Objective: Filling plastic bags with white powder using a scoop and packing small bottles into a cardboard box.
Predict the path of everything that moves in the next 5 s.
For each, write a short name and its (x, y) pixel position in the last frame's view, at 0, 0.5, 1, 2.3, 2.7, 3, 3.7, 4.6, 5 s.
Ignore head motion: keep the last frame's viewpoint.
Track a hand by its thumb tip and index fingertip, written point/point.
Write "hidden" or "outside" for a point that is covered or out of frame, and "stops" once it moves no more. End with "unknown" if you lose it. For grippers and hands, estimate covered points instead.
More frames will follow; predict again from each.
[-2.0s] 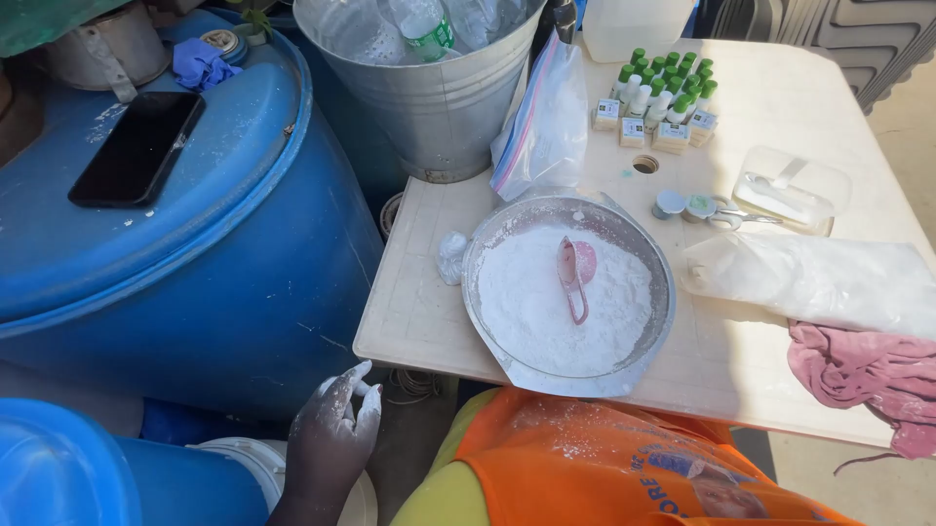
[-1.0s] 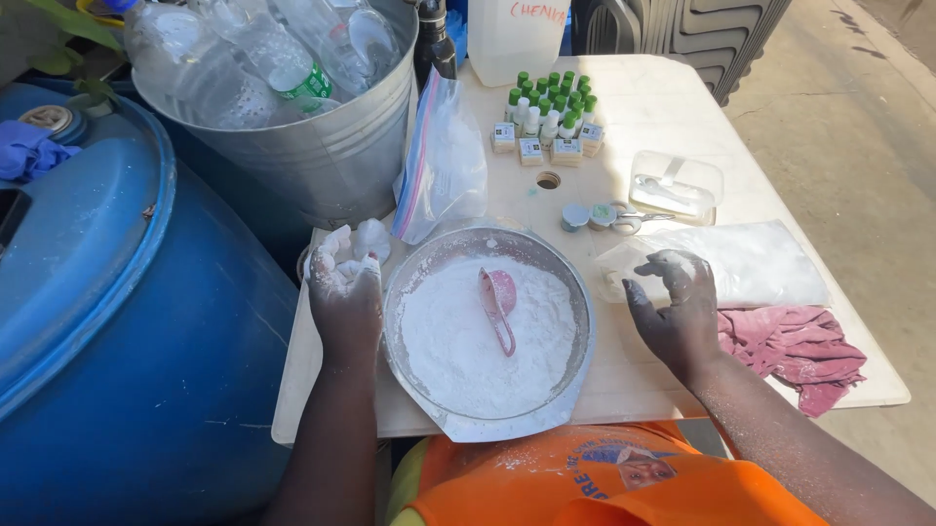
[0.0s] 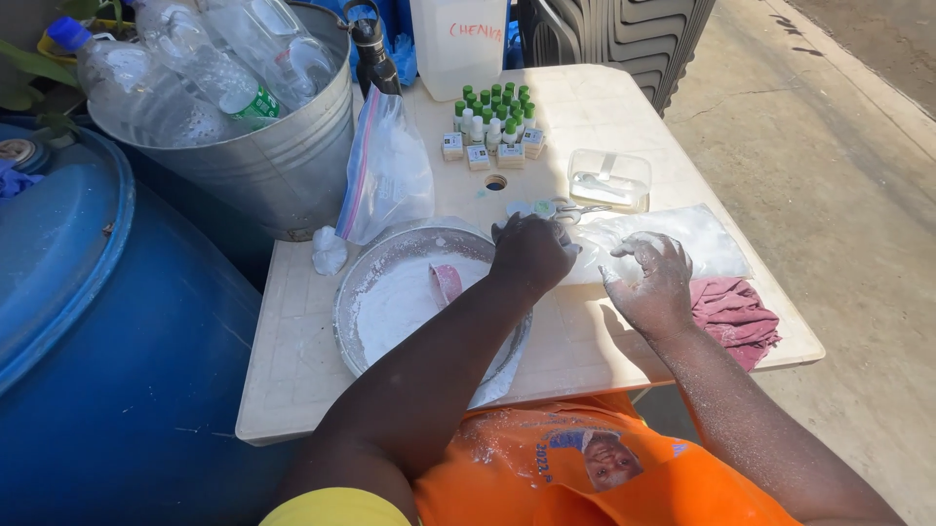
thin clear plastic bag: hidden (584, 248) (524, 232) (299, 302) (362, 331) (371, 309) (379, 287) (339, 326) (379, 317)
left hand: (560, 242)/(558, 243) (565, 248)/(565, 255) (463, 213)/(462, 213) (242, 277)/(261, 274) (284, 295)/(292, 288) (353, 300)/(346, 286) (383, 316)/(379, 321) (268, 312)/(260, 302) (274, 308)/(278, 303)
right hand: (605, 268)/(617, 257) (577, 270)/(590, 254) (603, 276)/(609, 254) (325, 354)/(332, 280) (383, 303)/(389, 312) (386, 306)/(397, 314) (404, 342)/(409, 335) (437, 308)/(444, 296) (469, 272)/(466, 276)

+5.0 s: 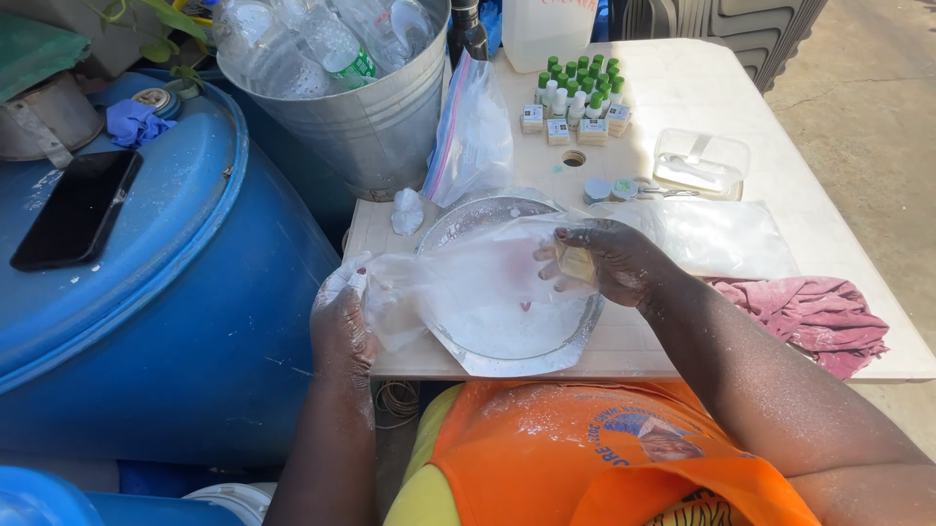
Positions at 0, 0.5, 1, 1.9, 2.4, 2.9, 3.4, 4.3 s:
pink plastic scoop: (519, 266) (519, 266) (519, 266) (519, 266) (500, 256) (466, 298) (502, 293) (526, 258)
thin clear plastic bag: (461, 278) (465, 278) (450, 274) (469, 259) (316, 228) (397, 257) stops
left hand: (366, 258)/(368, 256) (377, 265)/(372, 260) (362, 260)/(366, 256) (444, 294)/(442, 268) (330, 274)/(318, 276) (399, 286)/(393, 287) stops
right hand: (554, 241)/(549, 246) (550, 243)/(548, 246) (513, 264)/(509, 254) (513, 217)/(511, 212) (536, 285)/(537, 278) (529, 293)/(520, 288) (553, 301)/(551, 303) (569, 281)/(569, 284)

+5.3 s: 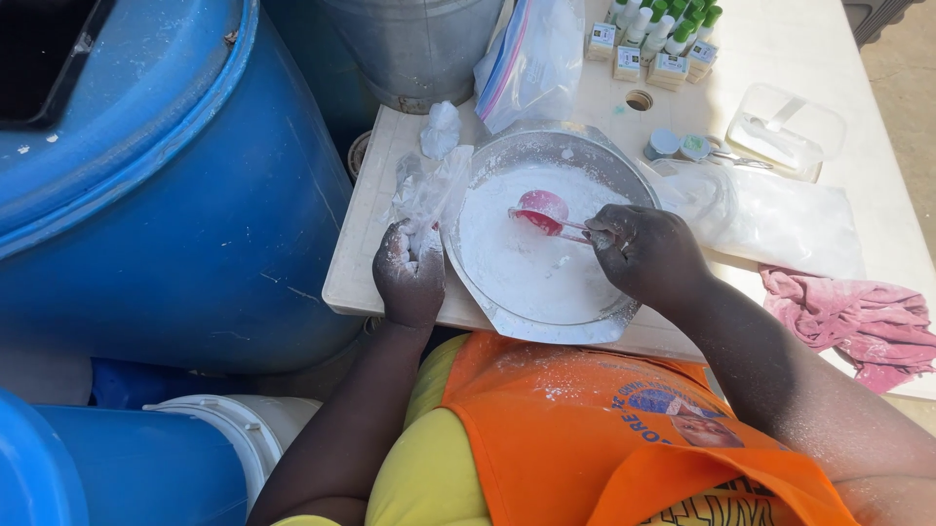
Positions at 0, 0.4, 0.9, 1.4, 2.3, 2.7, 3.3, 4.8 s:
pink plastic scoop: (541, 213) (548, 221) (548, 221) (548, 221) (548, 221) (548, 221) (548, 221) (424, 268)
thin clear plastic bag: (434, 187) (432, 192) (427, 189) (429, 189) (428, 188) (427, 185) (389, 181) (338, 175)
metal bowl of white powder: (551, 234) (551, 234) (551, 234) (551, 234) (551, 234) (551, 234) (547, 236) (463, 234)
clear plastic tub with spoon: (785, 129) (785, 129) (782, 127) (654, 82) (622, 98) stops
left hand: (428, 225)/(423, 221) (427, 227)/(423, 228) (425, 228)/(422, 221) (424, 224)/(420, 219) (427, 225)/(419, 220) (424, 221)/(420, 218) (390, 219)/(389, 220) (340, 209)/(337, 210)
right hand: (599, 230)/(591, 229) (741, 174)/(729, 161) (813, 166)/(809, 162) (687, 113)/(686, 107) (771, 165)/(792, 154) (749, 181)/(766, 210) (652, 219)/(640, 190) (486, 251)/(470, 254)

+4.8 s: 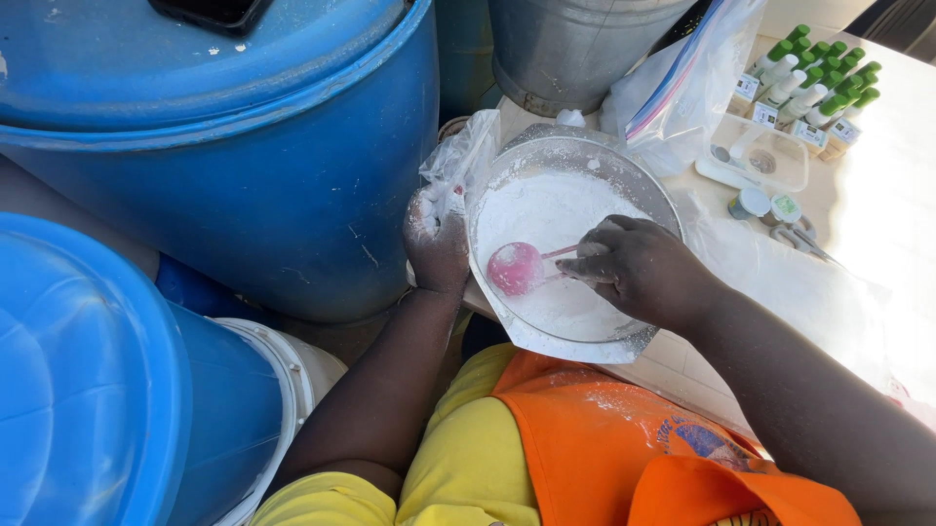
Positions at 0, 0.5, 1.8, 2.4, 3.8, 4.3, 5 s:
pink plastic scoop: (515, 269) (570, 309) (607, 249) (630, 236) (592, 261) stops
right hand: (587, 271)/(569, 269) (630, 311)/(618, 305) (656, 267)/(644, 262) (672, 263)/(656, 258) (647, 283)/(642, 275) (659, 281)/(667, 270) (694, 283)/(711, 279)

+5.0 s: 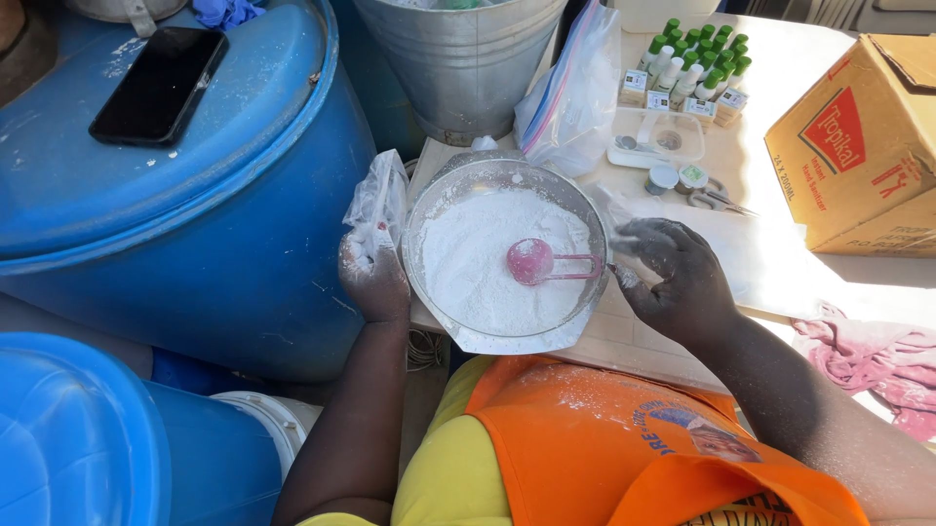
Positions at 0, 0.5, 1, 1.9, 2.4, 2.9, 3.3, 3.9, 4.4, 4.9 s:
pink plastic scoop: (529, 262) (532, 261) (534, 261) (485, 276) (480, 290) (506, 258) (535, 244) (544, 200) (528, 168) (550, 173)
thin clear plastic bag: (377, 197) (588, 247) (449, 151) (422, 200) (432, 199) (442, 191) (497, 145) (511, 154) (516, 184) (502, 181)
left hand: (391, 218)/(385, 218) (573, 262)/(572, 264) (413, 222)/(399, 200) (394, 227)/(390, 216) (404, 230)/(396, 221) (423, 217)/(400, 201) (466, 172)/(443, 154) (522, 205)/(502, 195) (497, 200)/(458, 161) (464, 157)/(470, 154)
right hand: (611, 262)/(623, 255) (581, 278)/(582, 264) (591, 274)/(577, 257) (539, 282)/(528, 278) (514, 305)/(512, 301) (553, 258)/(552, 257) (586, 246)/(586, 248) (582, 213)/(580, 216) (552, 214)/(557, 212) (587, 201)/(584, 207)

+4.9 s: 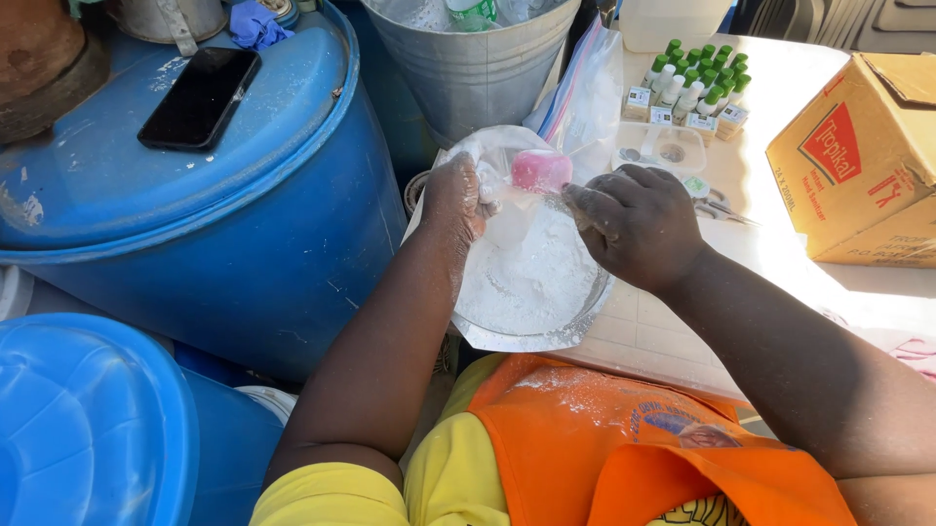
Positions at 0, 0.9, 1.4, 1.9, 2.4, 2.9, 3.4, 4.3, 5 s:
pink plastic scoop: (541, 171) (505, 296) (539, 254) (537, 151) (538, 144) (542, 280) stops
thin clear plastic bag: (500, 183) (492, 171) (495, 164) (517, 165) (495, 168) (510, 142) (527, 158) (511, 87) (521, 122)
left hand: (465, 161)/(471, 158) (446, 138)/(449, 142) (455, 129)/(459, 132) (507, 122)/(506, 123) (464, 109)/(473, 115) (484, 88)/(471, 69) (521, 173)/(515, 135) (516, 93)/(503, 96) (486, 178)/(469, 141)
right hand: (576, 196)/(573, 202) (536, 298)/(534, 306) (585, 245)/(587, 247) (591, 154)/(577, 151) (584, 175)/(575, 176) (544, 255)/(545, 214) (535, 140)/(535, 143) (600, 259)/(600, 241) (614, 262)/(619, 243)

